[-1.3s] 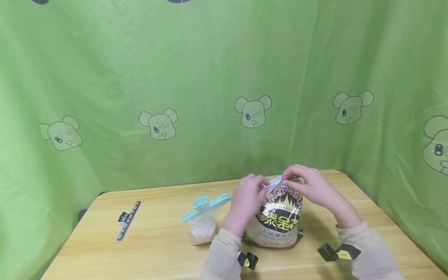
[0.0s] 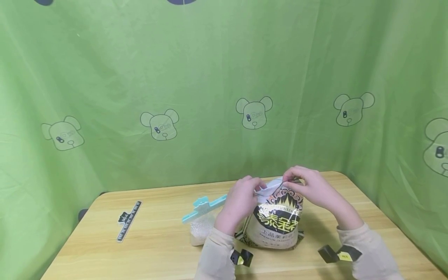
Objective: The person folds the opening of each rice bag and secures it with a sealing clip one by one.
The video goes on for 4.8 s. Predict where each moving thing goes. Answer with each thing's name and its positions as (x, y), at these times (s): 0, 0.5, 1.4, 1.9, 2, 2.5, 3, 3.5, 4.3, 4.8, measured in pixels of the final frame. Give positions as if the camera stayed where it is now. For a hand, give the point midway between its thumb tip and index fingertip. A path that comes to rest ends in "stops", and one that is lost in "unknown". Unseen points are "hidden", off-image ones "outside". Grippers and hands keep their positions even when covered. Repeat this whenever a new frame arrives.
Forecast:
left hand: (269, 192) (269, 191) (233, 171) (202, 168) (197, 168) (178, 171) (157, 177) (148, 185) (146, 199) (146, 205)

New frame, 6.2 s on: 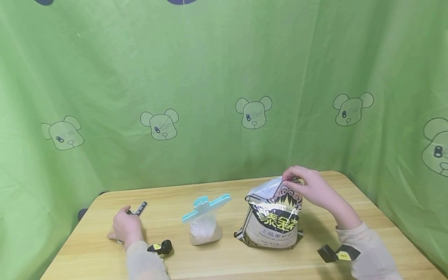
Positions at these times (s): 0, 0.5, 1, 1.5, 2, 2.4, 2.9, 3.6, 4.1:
black and white sealing clip: (133, 216) (135, 215) (138, 211) (139, 204) (138, 194) (139, 186) (146, 176) (166, 166) (187, 165)
left hand: (143, 211) (144, 208) (145, 205) (146, 200) (144, 189) (145, 182) (155, 174) (174, 167) (191, 164)

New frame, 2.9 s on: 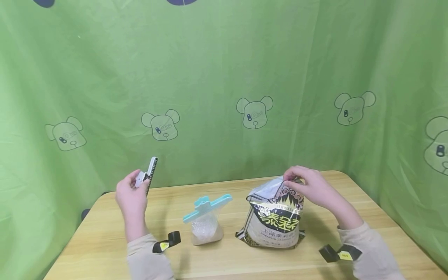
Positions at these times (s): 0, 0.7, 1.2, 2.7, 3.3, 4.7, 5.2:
black and white sealing clip: (147, 177) (165, 167) (183, 164) (226, 166) (239, 172) (256, 186) (256, 188)
left hand: (156, 174) (175, 167) (193, 164) (235, 166) (247, 171) (262, 185) (262, 187)

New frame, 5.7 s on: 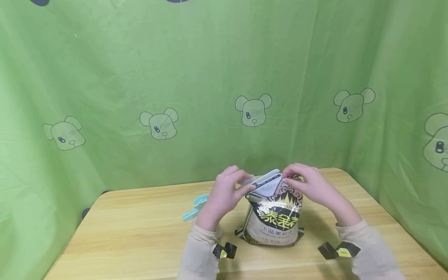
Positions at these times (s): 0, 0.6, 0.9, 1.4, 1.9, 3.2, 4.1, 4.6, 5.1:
black and white sealing clip: (258, 182) (261, 186) (261, 187) (262, 186) (265, 185) (264, 188) (262, 188) (268, 184) (271, 183)
right hand: (293, 180) (293, 180) (293, 180) (292, 180) (292, 180) (300, 175) stops

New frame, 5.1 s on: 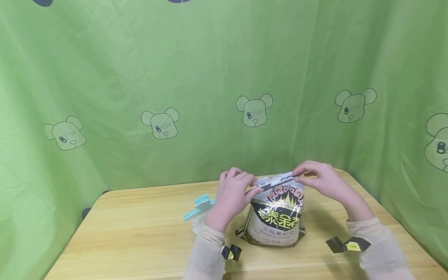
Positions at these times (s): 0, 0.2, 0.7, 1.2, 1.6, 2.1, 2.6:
left hand: (270, 186) (271, 185) (274, 185) (274, 185) (273, 184) (266, 182) (249, 176)

